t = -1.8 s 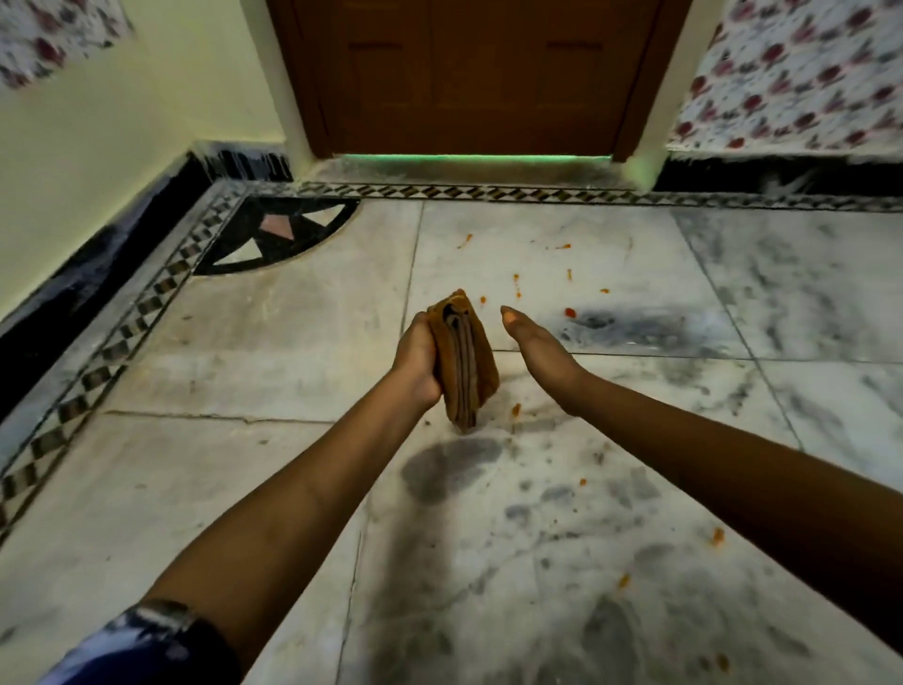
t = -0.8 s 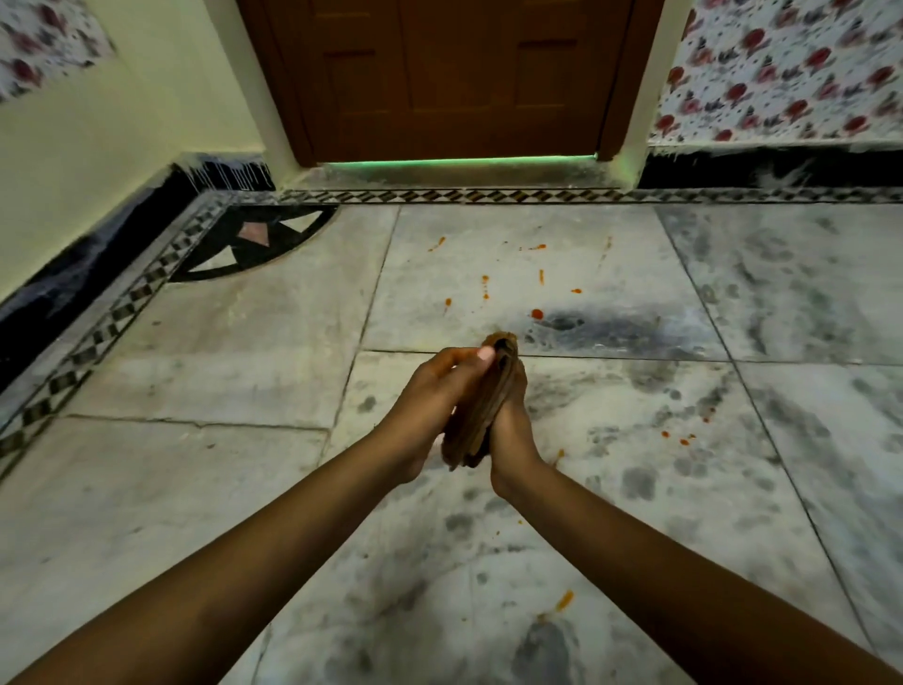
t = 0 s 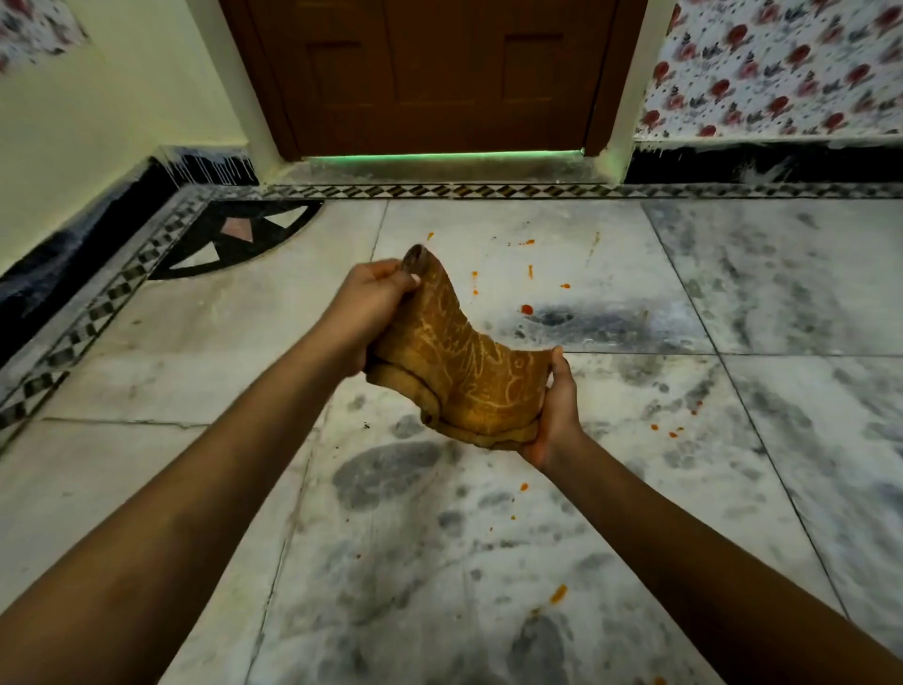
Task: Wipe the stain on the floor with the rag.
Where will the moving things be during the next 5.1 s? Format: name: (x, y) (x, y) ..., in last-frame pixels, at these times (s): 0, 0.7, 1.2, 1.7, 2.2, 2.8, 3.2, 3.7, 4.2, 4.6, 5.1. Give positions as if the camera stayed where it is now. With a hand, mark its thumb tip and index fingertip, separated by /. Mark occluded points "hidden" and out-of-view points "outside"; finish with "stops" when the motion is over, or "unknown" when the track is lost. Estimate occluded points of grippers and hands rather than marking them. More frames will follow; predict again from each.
brown patterned rag: (454, 367) (514, 359) (451, 382) (471, 403) (455, 412) (431, 316) (432, 317) (429, 312) (441, 301) (449, 295) (442, 315)
left hand: (419, 271)/(434, 274) (535, 307)/(549, 286) (422, 338)/(430, 326) (443, 381)/(451, 378) (442, 387)/(447, 381) (441, 339)/(447, 321) (457, 316)/(447, 288) (454, 323)/(447, 293) (461, 312)/(460, 288) (468, 302)/(471, 286) (458, 327)/(463, 312)
right hand: (553, 352)/(491, 356) (541, 340)/(481, 339) (488, 350)/(457, 357) (498, 366)/(474, 374) (499, 388)/(491, 383) (534, 347)/(562, 324) (530, 331)/(567, 313) stops

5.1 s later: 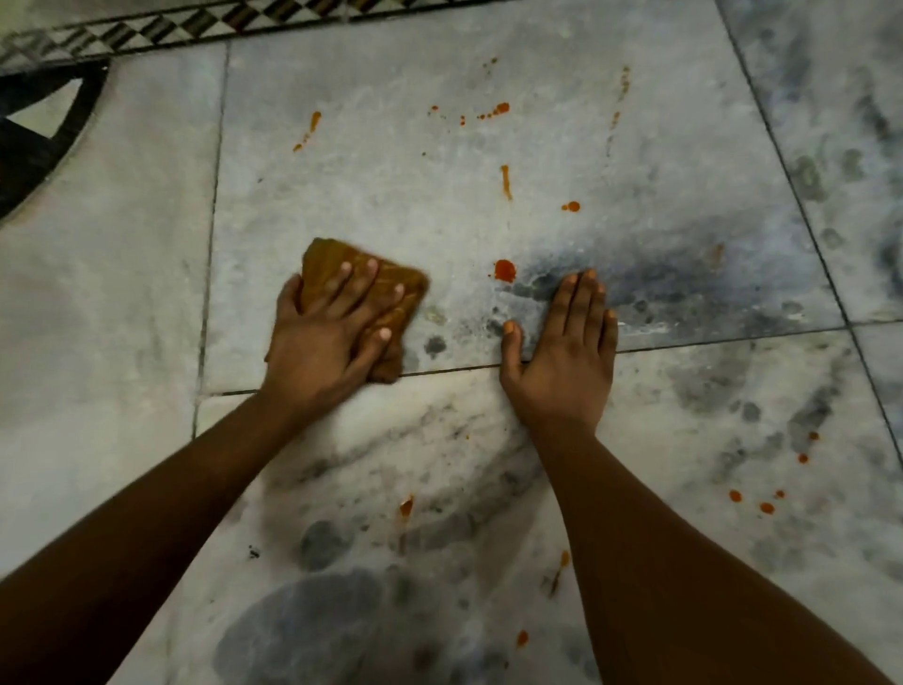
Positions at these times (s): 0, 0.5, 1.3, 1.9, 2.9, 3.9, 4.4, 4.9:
brown patterned rag: (353, 309) (315, 308) (269, 133) (295, 144) (288, 262) (486, 269) (485, 204) (470, 178)
left hand: (385, 333)/(393, 289) (357, 316)/(358, 263) (302, 115)/(284, 84) (337, 140)/(334, 96) (345, 261)/(319, 207) (538, 262)/(538, 215) (533, 194)/(524, 147) (523, 174)/(512, 129)
right hand: (515, 321)/(579, 276) (526, 317)/(582, 271) (359, 290)/(395, 234) (360, 290)/(395, 236) (369, 287)/(402, 228) (613, 304)/(662, 263) stops

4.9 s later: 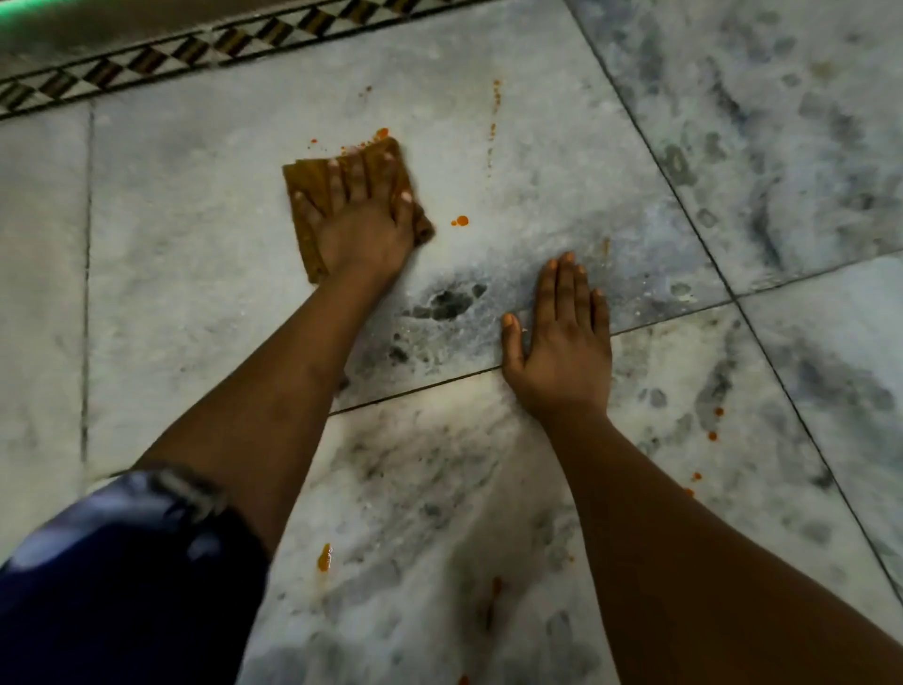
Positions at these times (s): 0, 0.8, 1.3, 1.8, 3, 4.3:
brown patterned rag: (356, 206) (294, 225) (252, 198) (280, 162) (377, 95) (467, 89)
left hand: (406, 196)/(390, 153) (335, 212)/(315, 172) (291, 180)/(262, 145) (316, 157)/(300, 118) (425, 83)/(399, 53) (513, 102)/(511, 60)
right hand: (510, 312)/(555, 260) (508, 315)/(551, 260) (475, 287)/(520, 235) (476, 287)/(521, 243) stops

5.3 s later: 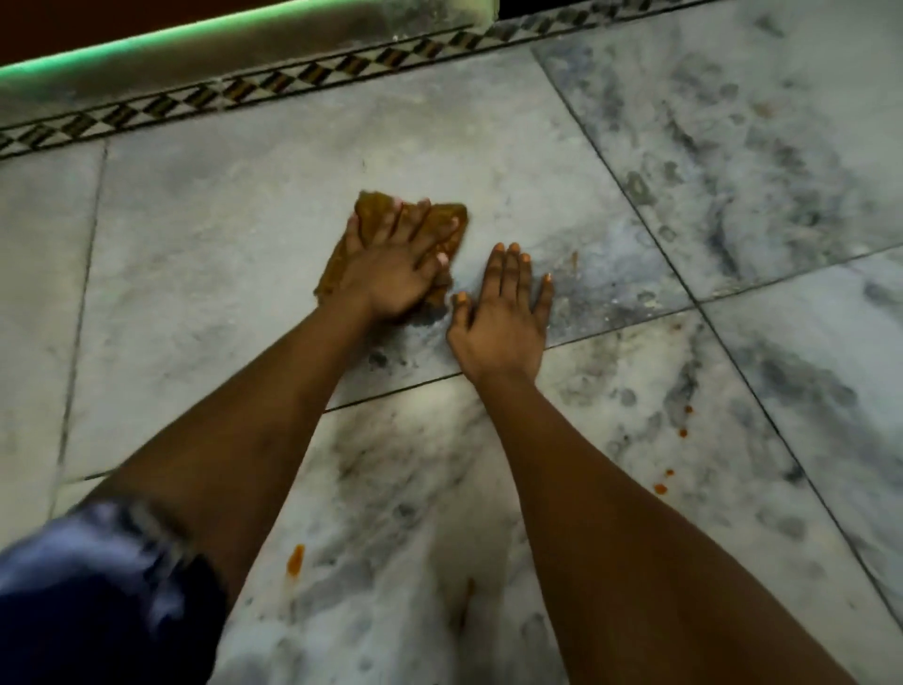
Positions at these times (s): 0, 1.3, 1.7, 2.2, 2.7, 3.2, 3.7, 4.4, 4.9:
brown patterned rag: (395, 253) (527, 269) (531, 240) (543, 243) (551, 276) (515, 277) (376, 309) outside outside
left hand: (440, 250)/(449, 210) (579, 279)/(586, 237) (583, 247)/(589, 208) (598, 267)/(612, 234) (608, 310)/(629, 275) (577, 305)/(580, 258) (412, 309)/(424, 262) outside outside/(132, 596)
right hand: (463, 291)/(501, 240) (624, 288)/(673, 254) (621, 289)/(660, 260) (649, 281)/(676, 253) (661, 288)/(686, 262) (658, 319)/(694, 271) (528, 349)/(575, 289) (366, 600)/(407, 468) (328, 630)/(366, 511)

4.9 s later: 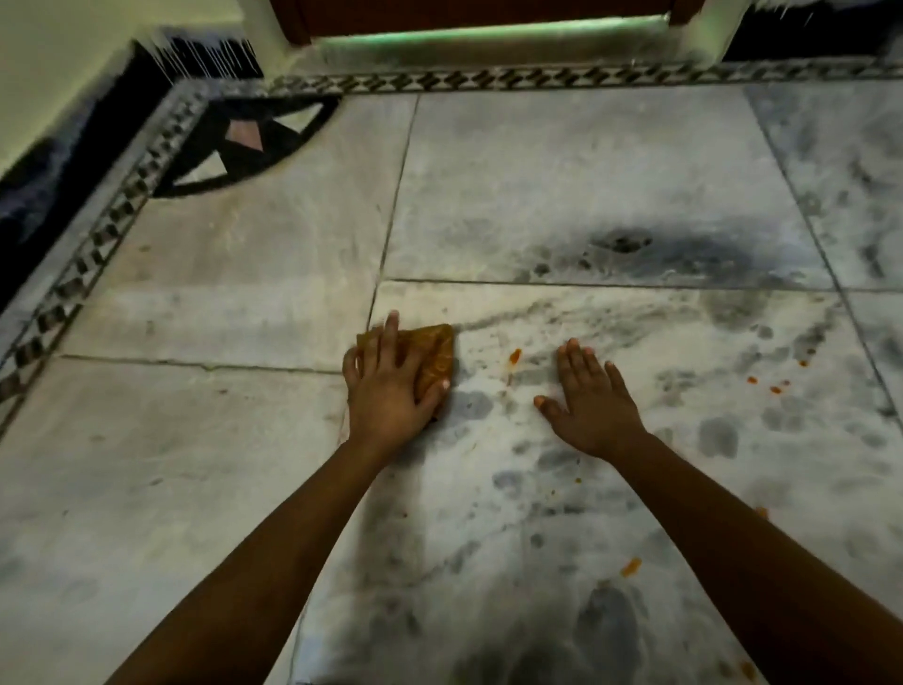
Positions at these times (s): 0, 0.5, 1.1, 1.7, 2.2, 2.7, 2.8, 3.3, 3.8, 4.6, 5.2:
brown patterned rag: (405, 366) (425, 361) (483, 316) (487, 363) (491, 327) (507, 321) (531, 364) (547, 357) (607, 359) (644, 402) (683, 374)
left hand: (445, 378)/(431, 334) (464, 375)/(460, 328) (519, 327)/(523, 292) (522, 380)/(533, 349) (529, 336)/(535, 306) (553, 325)/(551, 292) (576, 380)/(579, 345) (586, 359)/(582, 334) (653, 365)/(651, 328) (680, 407)/(679, 374) (726, 384)/(726, 347)
right hand: (535, 390)/(564, 343) (538, 403)/(561, 342) (531, 398)/(561, 343) (534, 398)/(561, 342) (534, 397)/(564, 344) (629, 408)/(641, 361) (651, 416)/(664, 374) (654, 422)/(667, 378) (684, 427)/(690, 384) (808, 474)/(832, 433) (851, 500)/(882, 461)

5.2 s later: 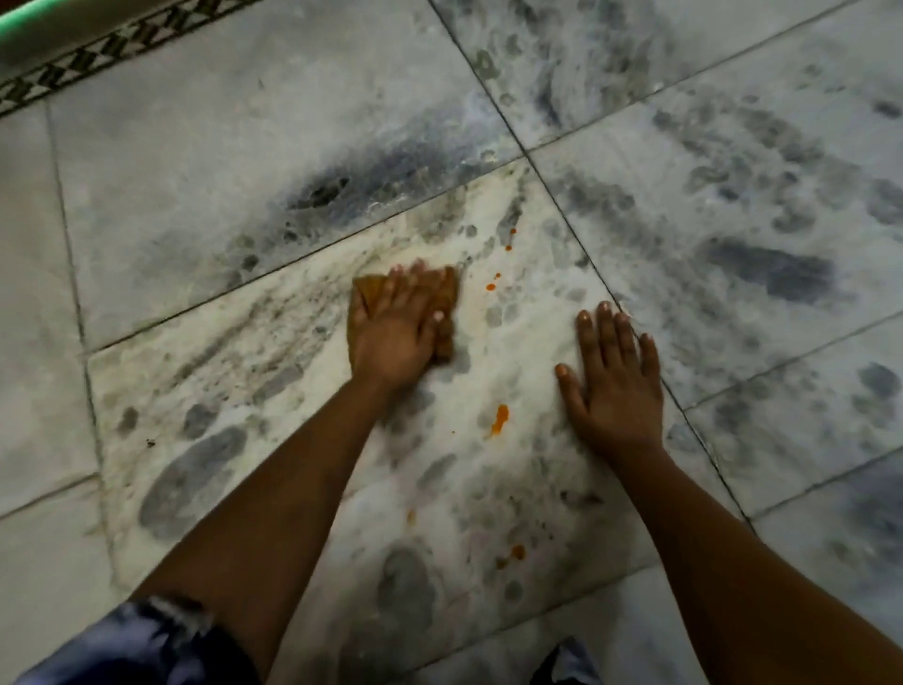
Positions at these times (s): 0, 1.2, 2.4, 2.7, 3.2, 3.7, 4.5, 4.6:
brown patterned rag: (404, 315) (474, 221) (454, 313) (505, 455) (518, 565) (485, 562) (355, 429) (329, 394)
left hand: (438, 308)/(435, 268) (513, 212)/(510, 178) (491, 298)/(477, 259) (541, 467)/(546, 412) (573, 584)/(580, 518) (530, 560)/(528, 499) (386, 428)/(378, 383) (356, 384)/(340, 342)
right hand: (564, 364)/(587, 312) (563, 364)/(586, 312) (617, 459)/(647, 407) (615, 460)/(646, 406) (624, 462)/(647, 408) (586, 448)/(608, 391) (533, 445)/(543, 387) (532, 447)/(543, 387)

